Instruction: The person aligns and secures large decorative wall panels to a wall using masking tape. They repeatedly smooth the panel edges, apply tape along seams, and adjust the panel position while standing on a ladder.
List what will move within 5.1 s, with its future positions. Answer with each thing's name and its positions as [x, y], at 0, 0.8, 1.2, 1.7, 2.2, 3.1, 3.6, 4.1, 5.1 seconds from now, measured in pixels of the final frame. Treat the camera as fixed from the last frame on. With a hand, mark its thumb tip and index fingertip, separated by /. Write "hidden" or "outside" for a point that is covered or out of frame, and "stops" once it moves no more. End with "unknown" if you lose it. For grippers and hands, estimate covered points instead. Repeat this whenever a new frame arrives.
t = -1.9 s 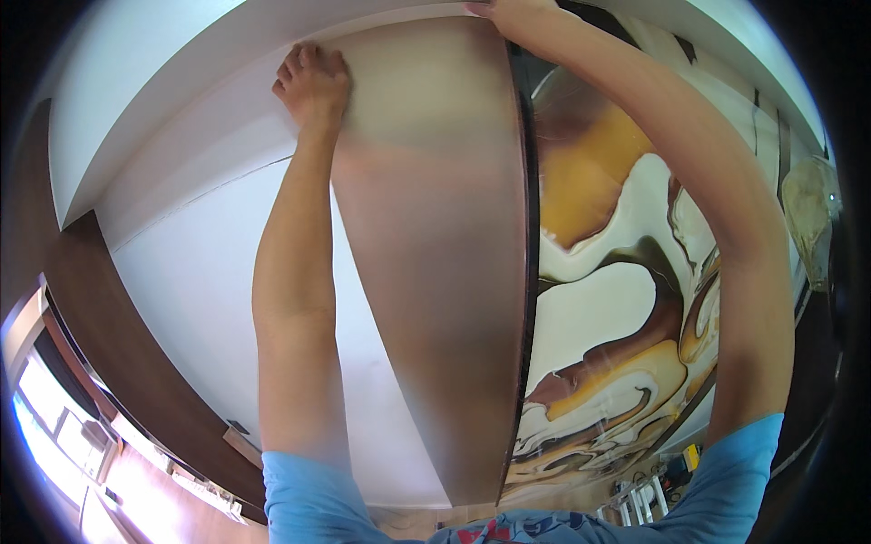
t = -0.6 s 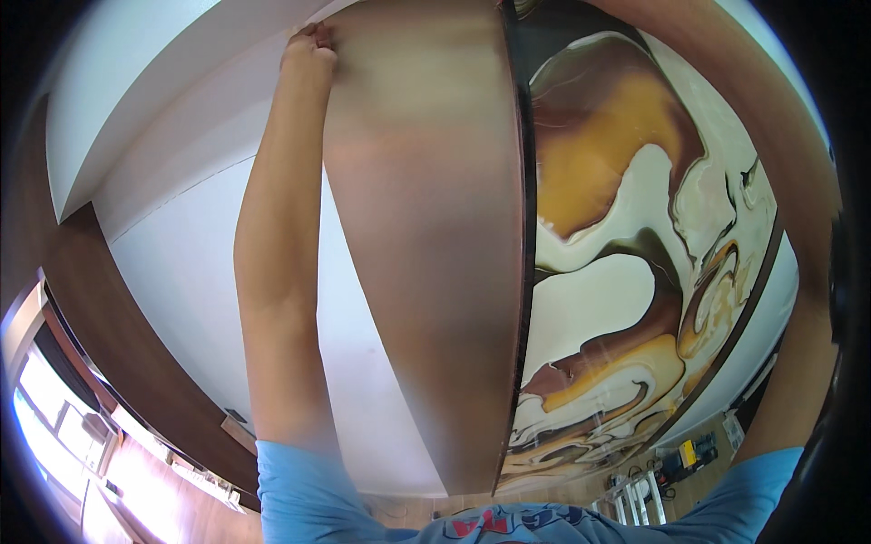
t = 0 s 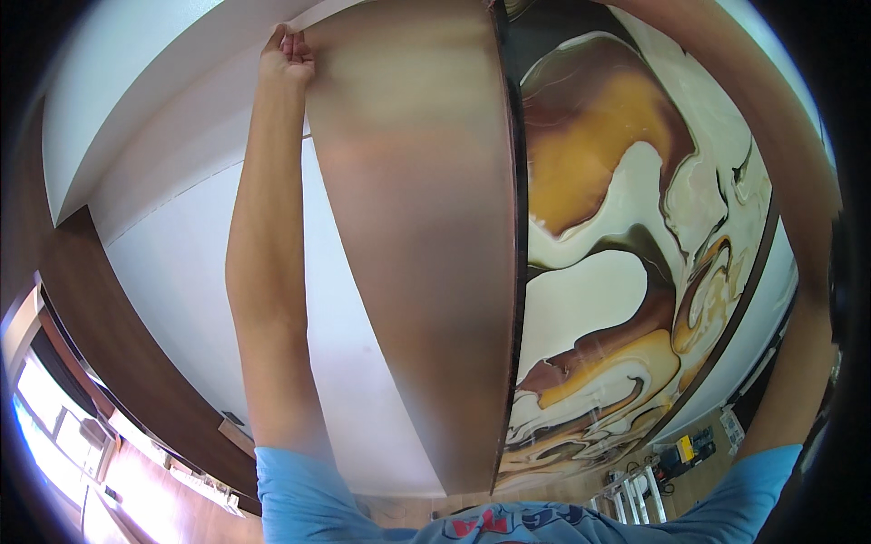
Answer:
long strip of masking tape: [340, 5] [383, 1] [392, 3] [386, 2] stops
left hand: [282, 27]/[286, 28] [286, 39]/[286, 47] [293, 33]/[291, 43] [293, 33]/[289, 42] [291, 34]/[288, 43] [291, 33]/[287, 41] [291, 32]/[287, 39] [291, 32]/[287, 38] [346, 27]/[336, 12]
right hand: outside outside outside outside [511, 1]/outside [515, 4]/outside [519, 7]/outside [522, 8]/outside [534, 18]/outside

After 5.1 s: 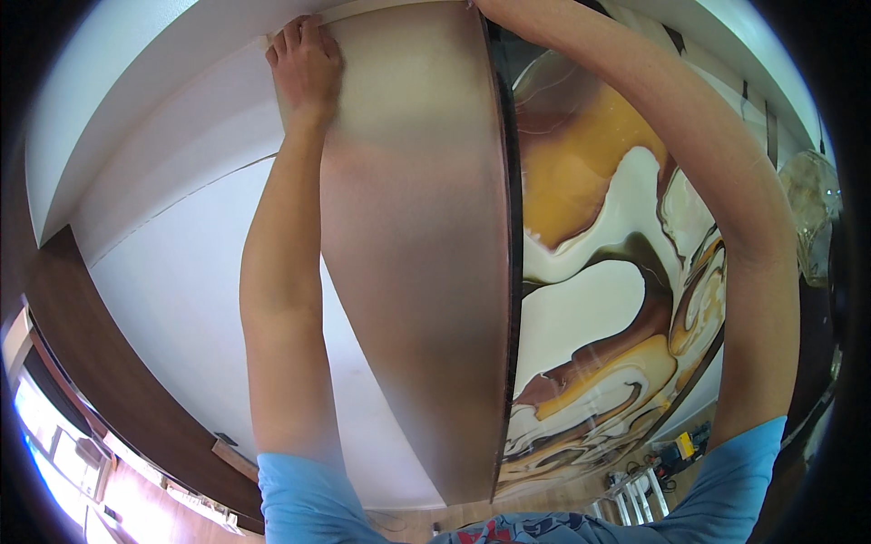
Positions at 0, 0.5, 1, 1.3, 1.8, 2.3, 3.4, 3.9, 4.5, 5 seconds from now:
long strip of masking tape: [365, 5] [371, 3] [375, 3] [376, 3] [368, 3] [341, 11] [332, 14] [331, 16] [339, 12] [351, 7]
left hand: [324, 31]/[314, 16] [344, 40]/[326, 18] [358, 39]/[333, 14] [376, 35]/[342, 7] [411, 31]/[386, 1] [424, 28]/outside [415, 16]/outside [410, 21]/outside [419, 24]/outside [421, 27]/outside
right hand: [526, 17]/outside [526, 19]/[511, 8] [515, 21]/[501, 9] [510, 21]/[499, 9] [506, 23]/[494, 10] [510, 23]/[496, 10] [521, 16]/[507, 1] [528, 2]/outside [537, 12]/[525, 0] [527, 18]/[513, 4]

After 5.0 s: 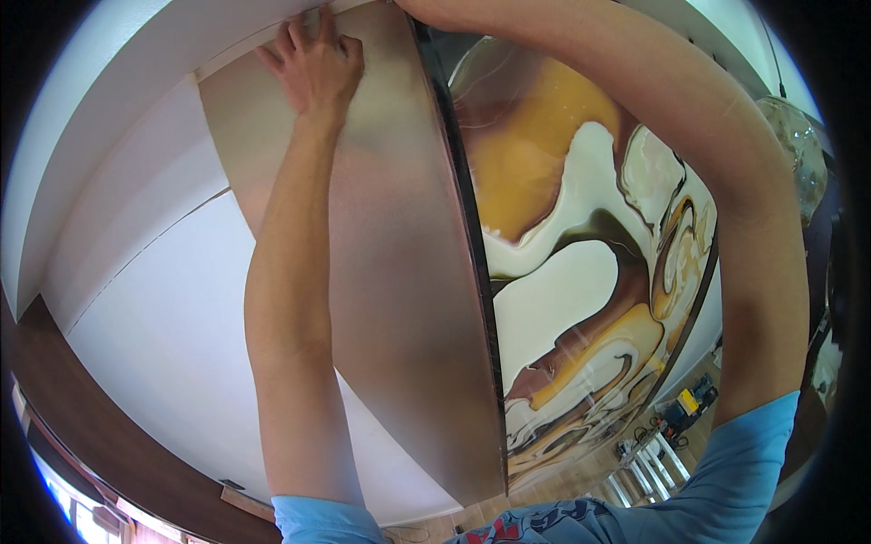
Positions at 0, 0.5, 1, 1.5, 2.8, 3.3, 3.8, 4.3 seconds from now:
long strip of masking tape: [275, 29] [276, 26] [277, 27] [279, 26] [303, 20] [291, 24] stops
left hand: [348, 37]/[328, 5] [343, 36]/[318, 10] [350, 36]/[335, 3] [357, 38]/[350, 3] [279, 74]/[241, 45] [260, 85]/[200, 72] [345, 63]/[305, 31] [407, 27]/outside
right hand: [456, 9]/outside [460, 9]/outside [459, 12]/outside [454, 17]/[437, 4] [449, 35]/[430, 19] [446, 29]/[427, 14] [437, 13]/[424, 3] [440, 4]/outside

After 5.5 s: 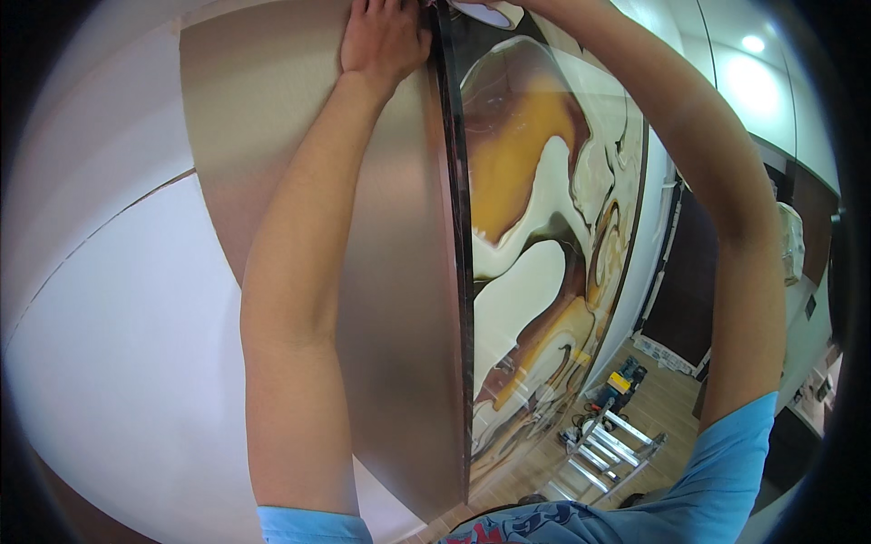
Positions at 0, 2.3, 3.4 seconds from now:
long strip of masking tape: [245, 3] hidden outside
left hand: [424, 21]/outside outside outside

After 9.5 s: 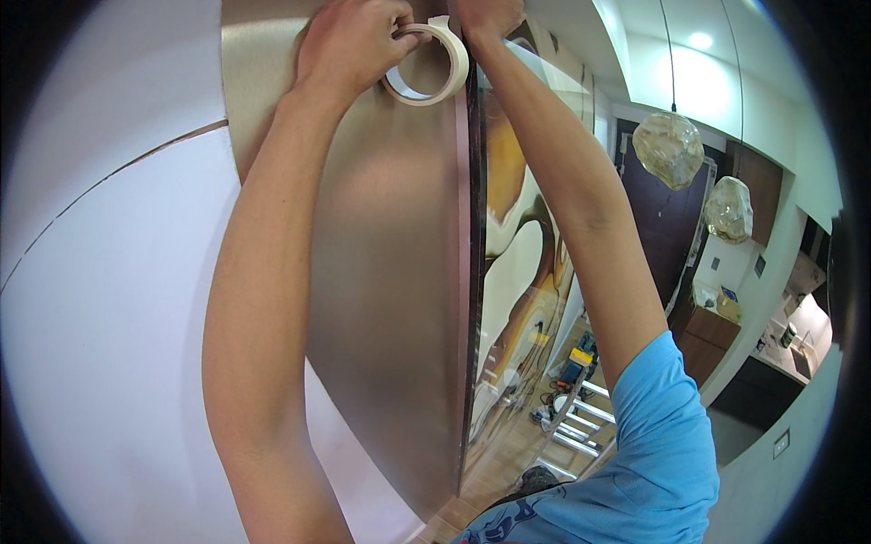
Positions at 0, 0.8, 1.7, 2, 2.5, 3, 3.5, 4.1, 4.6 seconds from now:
roll of cream masking tape: [425, 63] [428, 61] [427, 63] [426, 62] [423, 65] [421, 65] [412, 67] [393, 58] [538, 138]
left hand: [412, 33]/[397, 26] [417, 31]/[399, 24] [416, 31]/[400, 24] [414, 30]/[398, 24] [416, 38]/[402, 26] [412, 38]/[399, 29] [404, 40]/[390, 31] [387, 38]/[368, 36] [526, 114]/[515, 105]
right hand: outside outside outside outside outside outside outside outside [560, 193]/[552, 156]

